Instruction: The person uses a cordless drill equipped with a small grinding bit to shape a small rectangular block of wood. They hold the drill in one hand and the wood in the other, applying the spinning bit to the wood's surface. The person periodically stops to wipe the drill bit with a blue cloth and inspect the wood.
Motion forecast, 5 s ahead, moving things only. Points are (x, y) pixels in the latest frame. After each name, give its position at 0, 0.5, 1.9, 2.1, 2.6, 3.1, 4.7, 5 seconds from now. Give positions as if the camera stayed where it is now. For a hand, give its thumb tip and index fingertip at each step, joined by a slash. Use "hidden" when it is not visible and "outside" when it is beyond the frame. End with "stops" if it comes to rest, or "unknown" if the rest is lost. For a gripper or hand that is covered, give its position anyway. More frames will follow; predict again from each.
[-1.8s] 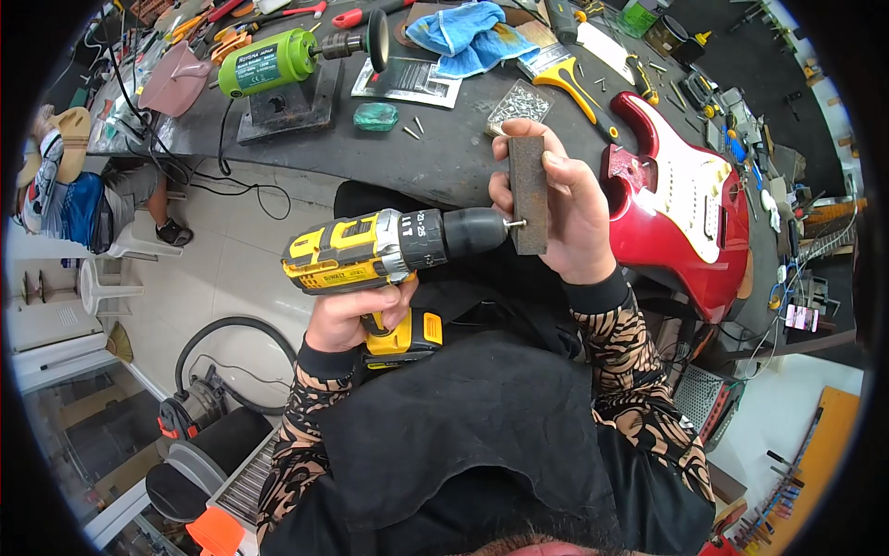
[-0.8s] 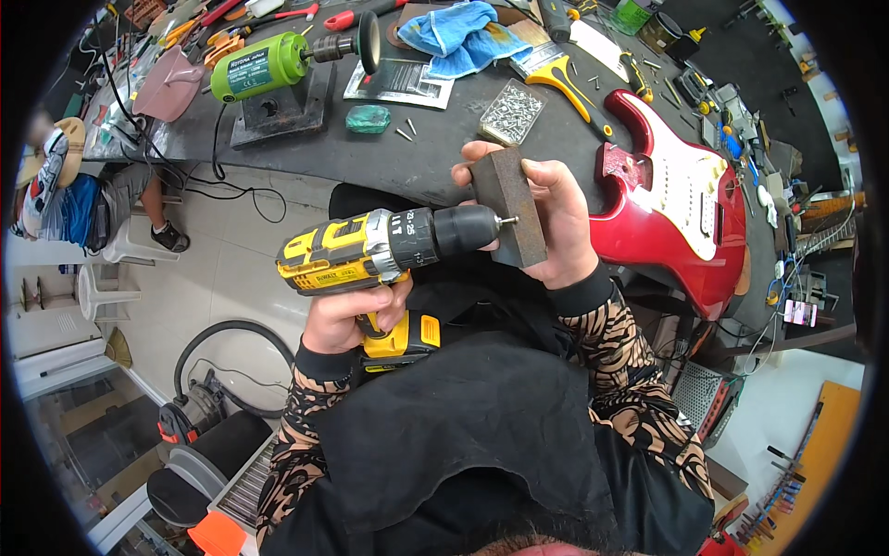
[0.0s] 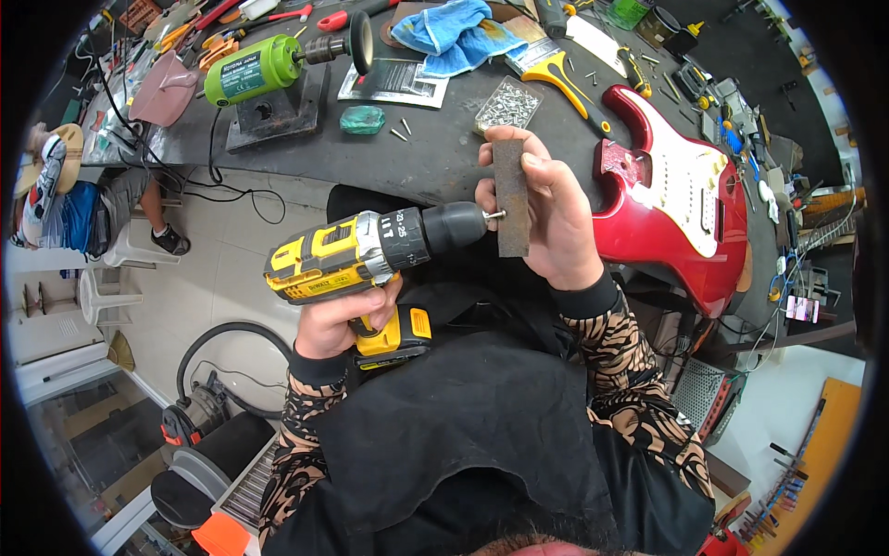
yellow and black cordless drill: (358, 253) (353, 251) (355, 248) (350, 249) (345, 253) (352, 247) (354, 259) (330, 256)
dark brown sanding block: (511, 199) (504, 202) (502, 206) (497, 205) (501, 190) (501, 195) (519, 169) (503, 25)
left hand: (377, 299)/(392, 255) (366, 296)/(391, 258) (369, 296)/(391, 254) (365, 293)/(387, 256) (365, 296)/(379, 253) (359, 295)/(382, 260) (380, 300)/(380, 252) (361, 290)/(346, 223)
right hand: (529, 157)/(492, 133) (517, 160)/(477, 138) (519, 163)/(468, 146) (518, 163)/(472, 140) (506, 163)/(504, 114) (510, 174)/(493, 108) (501, 169)/(539, 90) (497, 17)/outside

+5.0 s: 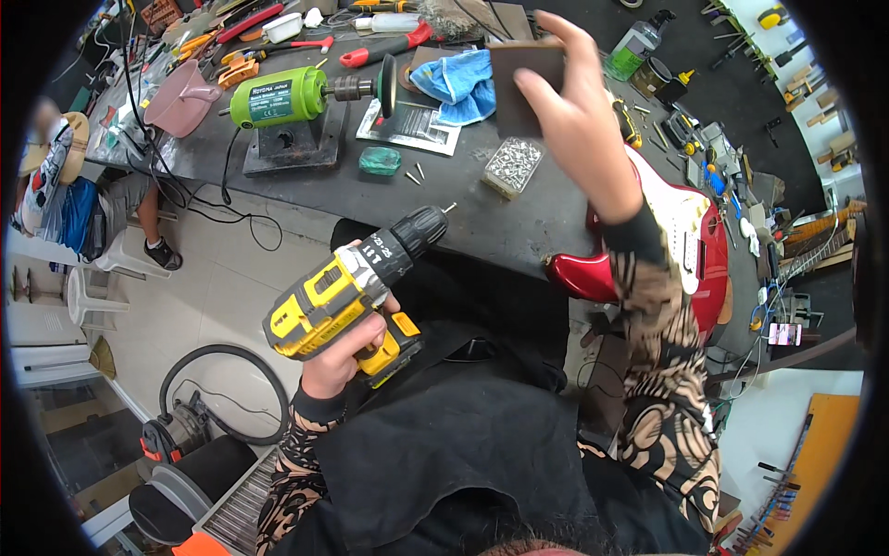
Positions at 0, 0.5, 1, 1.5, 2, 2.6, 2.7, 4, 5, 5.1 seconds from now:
yellow and black cordless drill: (347, 286) (286, 274) (273, 269) (284, 261) (289, 263) (292, 264) (292, 266) (317, 202) stops
dark brown sanding block: (525, 86) (479, 46) stops
green polishing compound lump: (379, 161) (379, 161) (412, 150) (406, 144) (400, 129) (403, 129) (400, 128) (392, 202) (386, 209) (386, 210)
left hand: (375, 321)/(364, 257) (304, 311)/(318, 277) (291, 303)/(306, 275) (304, 295)/(315, 261) (309, 297)/(319, 262) (312, 299)/(322, 264) (313, 299)/(323, 264) (337, 226)/(350, 214) (331, 217)/(347, 223) (331, 216)/(346, 222)
right hand: (523, 80)/(532, 26) (402, 185)/(417, 154) (404, 173)/(418, 145) (422, 132)/(409, 137) (420, 116)/(403, 127) (427, 119)/(402, 128) (424, 119)/(399, 128) (374, 210)/(363, 175) (371, 221)/(363, 177) (370, 222)/(363, 178)

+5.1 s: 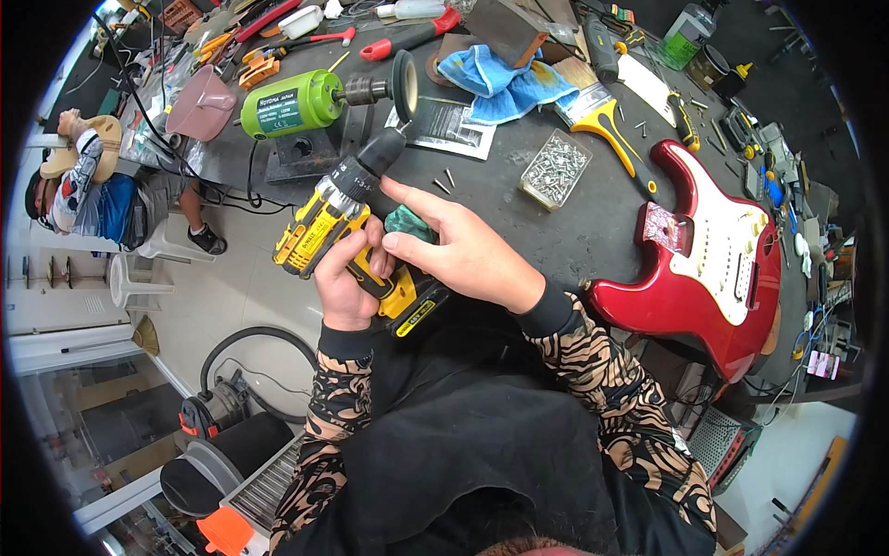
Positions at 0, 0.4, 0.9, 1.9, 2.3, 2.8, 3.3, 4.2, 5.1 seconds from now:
yellow and black cordless drill: (335, 211) (336, 212) (334, 208) (344, 219) (353, 227) (363, 231) (375, 238) (395, 244) (417, 240)
green polishing compound lump: (407, 224) (408, 226) (407, 226) (410, 227) (414, 226) (422, 223) (434, 225) (450, 229) (466, 220)
left hand: (351, 228)/(369, 232) (351, 229)/(369, 232) (352, 232)/(369, 226) (372, 237)/(385, 230) (382, 241)/(393, 241) (392, 244)/(375, 223) (407, 244)/(354, 205) (419, 246)/(363, 214) (424, 246)/(379, 209)
right hand: (388, 240)/(383, 186) (388, 243)/(385, 188) (386, 241)/(383, 186) (391, 241)/(388, 186) (396, 238)/(391, 184) (402, 233)/(394, 185) (403, 245)/(398, 192) (429, 248)/(419, 194) (460, 234)/(438, 191)

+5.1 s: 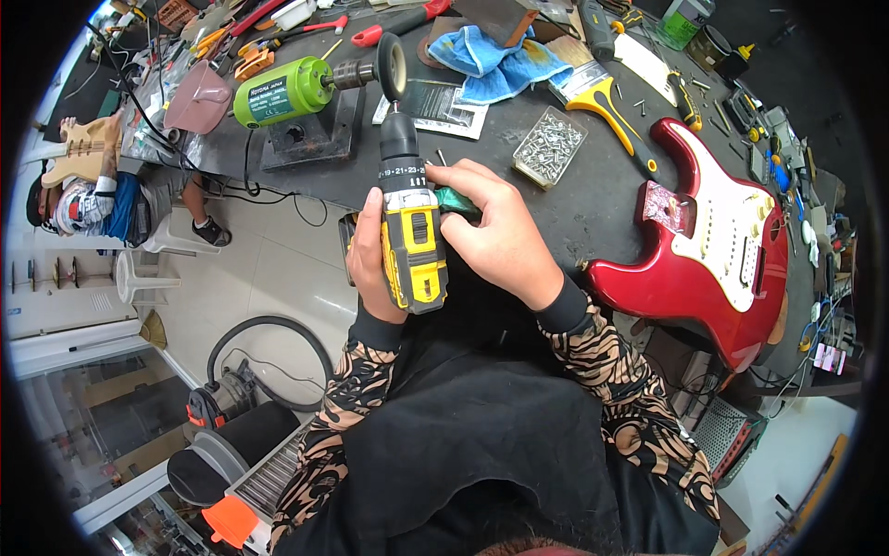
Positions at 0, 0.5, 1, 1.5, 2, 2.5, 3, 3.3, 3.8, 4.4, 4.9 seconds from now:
yellow and black cordless drill: (410, 222) (412, 221) (411, 220) (410, 221) (411, 220) (410, 219) (391, 245) (388, 251) (384, 252) (415, 232) (426, 213)
green polishing compound lump: (457, 200) (458, 199) (458, 199) (457, 199) (458, 199) (457, 199) (443, 132) (418, 115) (418, 111) (461, 168) (474, 182)
left hand: (418, 228)/(369, 192) (420, 228)/(373, 191) (422, 227)/(372, 193) (418, 227)/(372, 193) (422, 227)/(373, 191) (419, 225)/(372, 192) (410, 252)/(347, 214) (406, 254)/(338, 215) (404, 254)/(345, 222) (404, 243)/(375, 189) (403, 232)/(403, 166)
right hand: (451, 215)/(429, 172) (459, 214)/(433, 171) (458, 213)/(431, 170) (456, 213)/(430, 169) (457, 212)/(430, 170) (459, 213)/(431, 169) (430, 141)/(432, 126) (409, 118)/(416, 111) (407, 116)/(412, 107) (436, 178)/(450, 138) (442, 205)/(472, 145)

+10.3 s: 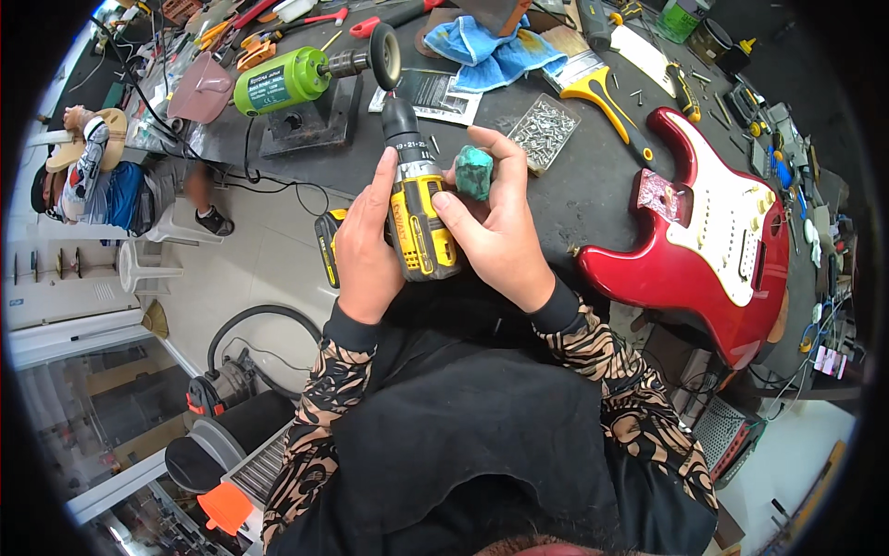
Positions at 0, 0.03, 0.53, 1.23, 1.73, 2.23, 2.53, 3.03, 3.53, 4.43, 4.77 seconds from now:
yellow and black cordless drill: (417, 196) (417, 196) (408, 199) (384, 198) (364, 196) (349, 194) (342, 194) (337, 191) (335, 190) (369, 199) (393, 201)
green polishing compound lump: (474, 172) (473, 172) (472, 176) (458, 193) (445, 202) (432, 201) (427, 202) (419, 199) (417, 198) (450, 199) (465, 198)
left hand: (407, 214)/(387, 149) (408, 213)/(385, 148) (416, 214)/(376, 145) (411, 214)/(355, 151) (400, 211)/(347, 153) (387, 217)/(342, 159) (375, 211)/(363, 177) (374, 215)/(375, 196) (369, 214)/(376, 193) (395, 204)/(350, 152) (404, 207)/(357, 158)
right hand: (440, 199)/(471, 136) (440, 200)/(471, 136) (432, 208)/(464, 139) (432, 220)/(444, 155) (426, 228)/(428, 162) (414, 230)/(412, 159) (409, 230)/(406, 163) (405, 231)/(398, 163) (403, 229)/(395, 166) (430, 227)/(425, 171) (445, 224)/(441, 170)

